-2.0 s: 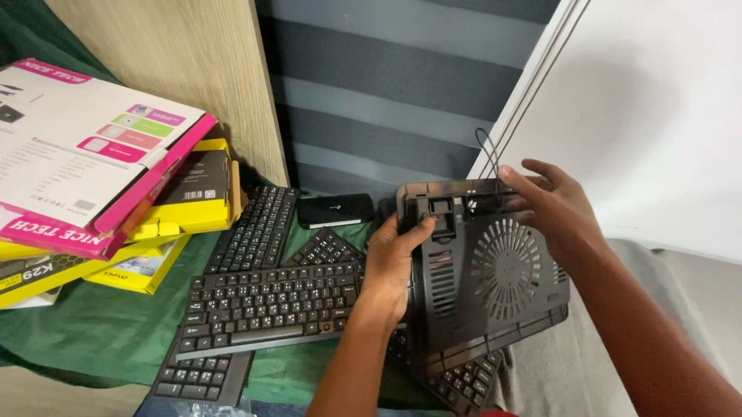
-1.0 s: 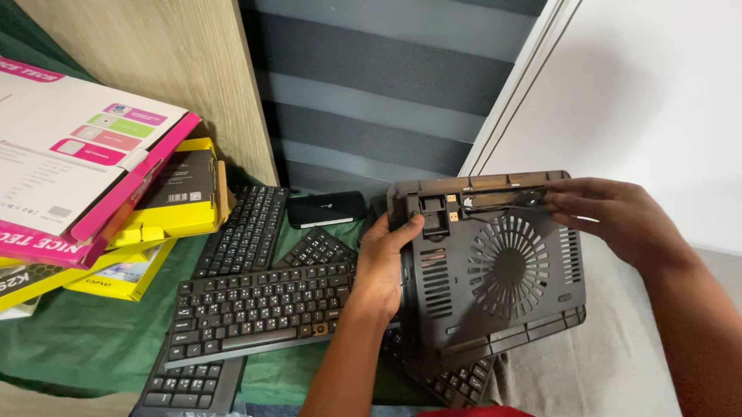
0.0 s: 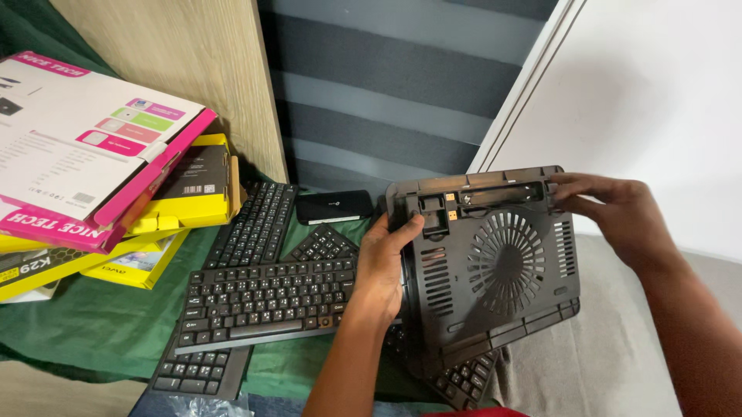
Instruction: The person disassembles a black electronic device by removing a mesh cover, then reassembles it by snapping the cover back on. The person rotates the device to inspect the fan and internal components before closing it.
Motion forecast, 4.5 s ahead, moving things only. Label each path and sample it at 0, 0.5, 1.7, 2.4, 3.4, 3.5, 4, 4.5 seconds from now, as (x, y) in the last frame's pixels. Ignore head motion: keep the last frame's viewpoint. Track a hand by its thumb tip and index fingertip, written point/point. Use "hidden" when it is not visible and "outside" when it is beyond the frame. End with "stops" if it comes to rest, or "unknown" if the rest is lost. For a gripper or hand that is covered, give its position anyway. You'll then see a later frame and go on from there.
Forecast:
black laptop cooling pad with fan and cable: (487, 264) (487, 265) (503, 260) (502, 257) (497, 256) (494, 253) (476, 250) (483, 248)
right hand: (563, 196)/(555, 196) (568, 197)/(556, 194) (562, 186)/(559, 178) (601, 178)/(582, 176) (553, 189)/(561, 174) (549, 187)/(551, 176) (550, 196)/(532, 209) (553, 192)/(547, 218)

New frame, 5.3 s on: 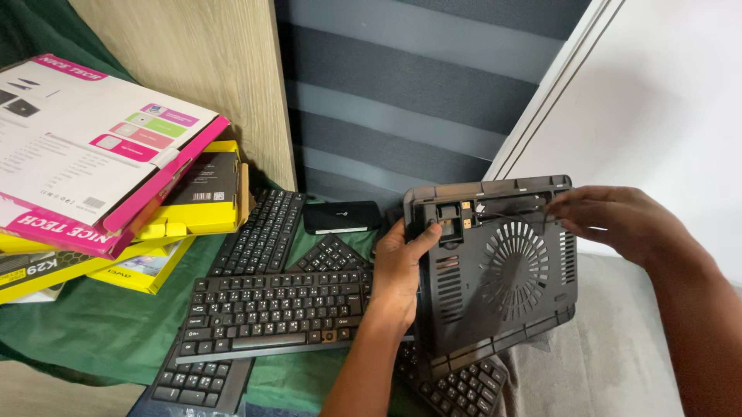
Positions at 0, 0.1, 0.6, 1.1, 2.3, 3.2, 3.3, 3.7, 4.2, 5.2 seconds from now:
black laptop cooling pad with fan and cable: (496, 272) (494, 270) (480, 262) (485, 266) (479, 264) (487, 273) (498, 275) (505, 266) (508, 261) (518, 251)
left hand: (439, 225)/(441, 221) (434, 226)/(436, 220) (425, 220)/(429, 216) (433, 223)/(434, 220) (429, 221)/(430, 219) (434, 230)/(436, 225) (438, 230)/(439, 227) (445, 223)/(446, 218) (455, 222)/(457, 215) (464, 215)/(465, 212)
right hand: (567, 207)/(556, 206) (575, 201)/(567, 202) (596, 188)/(571, 222) (586, 189)/(565, 186) (575, 213)/(569, 208) (559, 204)/(556, 199) (560, 197)/(556, 192) (566, 197)/(571, 189) (571, 192)/(577, 184) (575, 187)/(595, 168)

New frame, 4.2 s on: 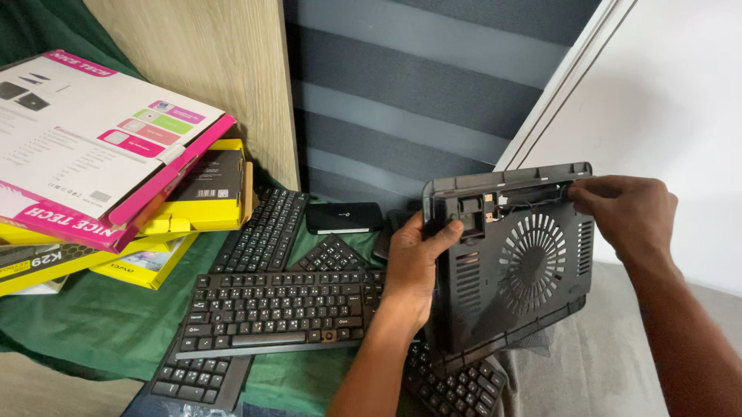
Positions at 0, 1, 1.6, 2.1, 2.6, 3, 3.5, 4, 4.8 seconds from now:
black laptop cooling pad with fan and cable: (512, 264) (523, 254) (516, 255) (507, 254) (469, 248) (436, 252) (493, 239) (483, 218) (356, 227)
black mesh cover: (530, 342) (530, 342) (530, 342) (530, 342) (530, 342) (530, 342) (530, 342) (530, 342) (463, 275)
left hand: (461, 224)/(463, 217) (470, 217)/(471, 214) (471, 221)/(470, 218) (458, 217)/(458, 208) (384, 224)/(383, 217) (344, 244)/(348, 238) (398, 248)/(395, 258) (407, 254)/(401, 261) (328, 264)/(316, 249)
right hand: (577, 196)/(583, 187) (582, 191)/(603, 172) (588, 196)/(590, 180) (608, 186)/(578, 200) (556, 234)/(574, 244) (499, 255)/(485, 251) (543, 238)/(534, 232) (533, 214)/(523, 214) (524, 306)/(532, 320)

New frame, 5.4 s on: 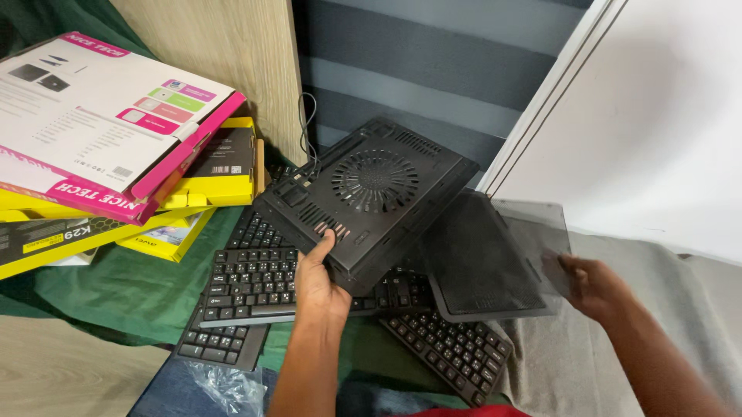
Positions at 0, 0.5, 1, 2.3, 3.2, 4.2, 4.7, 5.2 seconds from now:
black laptop cooling pad with fan and cable: (365, 200) (375, 190) (386, 209) (463, 219) (483, 201) (504, 209) (459, 215) (477, 223)
black mesh cover: (489, 249) (558, 242) (605, 233) (511, 216) (492, 264) (549, 210) (504, 209) (499, 212)
left hand: (331, 232)/(321, 219) (318, 220)/(314, 206) (338, 226)/(334, 210) (374, 210)/(395, 211) (363, 207)/(372, 207) (408, 176)/(411, 186) (365, 187)/(386, 187) (391, 184)/(389, 189)
right hand: (566, 255)/(553, 260) (648, 260)/(630, 260) (701, 272)/(692, 258) (615, 231)/(601, 217) (603, 223)/(605, 176) (626, 181)/(611, 169) (613, 204)/(598, 195) (606, 212)/(587, 199)

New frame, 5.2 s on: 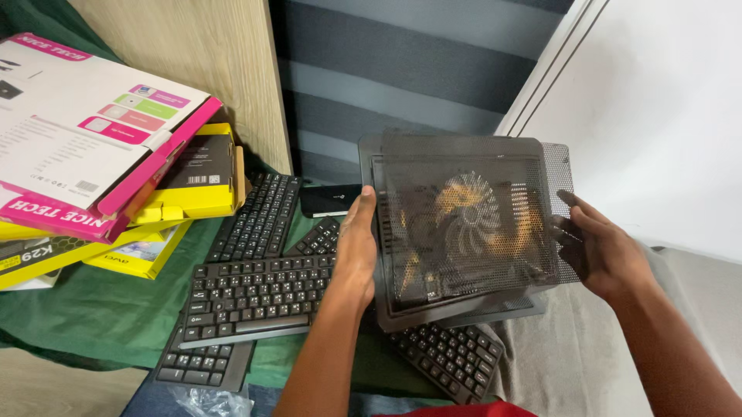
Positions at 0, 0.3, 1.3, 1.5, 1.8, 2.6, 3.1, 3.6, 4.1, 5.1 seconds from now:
black laptop cooling pad with fan and cable: (458, 227) (462, 227) (484, 204) (487, 202) (488, 201) (492, 205) (496, 207) (498, 202) (441, 211) (451, 228)
black mesh cover: (479, 215) (477, 225) (501, 214) (504, 215) (510, 213) (491, 219) (489, 225) (492, 217) (496, 173) (458, 239)
left hand: (370, 192)/(368, 196) (371, 184)/(375, 188) (372, 183)/(373, 185) (373, 182)/(386, 178) (375, 182)/(390, 178) (380, 182)/(383, 179) (381, 193)/(399, 181) (380, 189)/(404, 181) (355, 188)/(380, 182) (342, 207)/(372, 205)
right hand: (579, 210)/(561, 197) (573, 216)/(554, 205) (608, 204)/(587, 181) (611, 203)/(588, 182) (613, 200)/(589, 176) (593, 202)/(574, 181) (590, 206)/(573, 184) (592, 203)/(572, 179) (590, 207)/(577, 195) (593, 211)/(534, 243)

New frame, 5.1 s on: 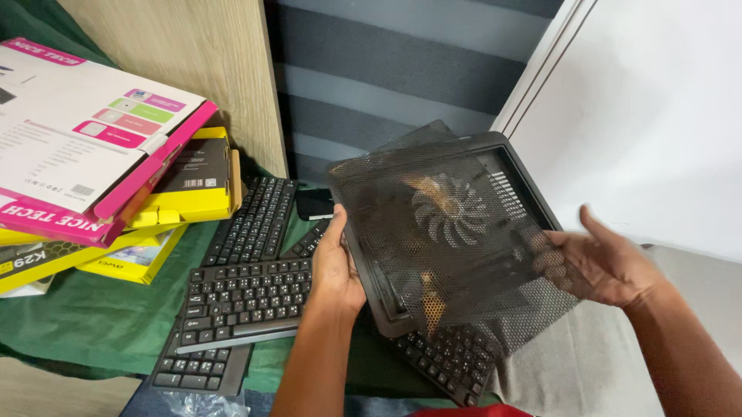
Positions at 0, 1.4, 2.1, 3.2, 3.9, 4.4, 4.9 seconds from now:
black laptop cooling pad with fan and cable: (445, 226) (425, 163) (439, 160) (443, 165) (434, 201) (447, 204) (456, 206)
black mesh cover: (452, 237) (486, 185) (478, 181) (451, 176) (437, 203) (449, 205) (458, 207)
left hand: (337, 207)/(367, 204) (401, 182)/(398, 168) (408, 179)/(405, 170) (384, 176)/(401, 186) (342, 206)/(364, 192) (367, 178)/(358, 187) (372, 196)/(365, 188)
right hand: (581, 208)/(526, 240) (505, 237)/(491, 226) (492, 235)/(484, 229) (478, 226)/(475, 253) (509, 216)/(492, 225) (513, 230)/(504, 229) (511, 228)/(497, 226)

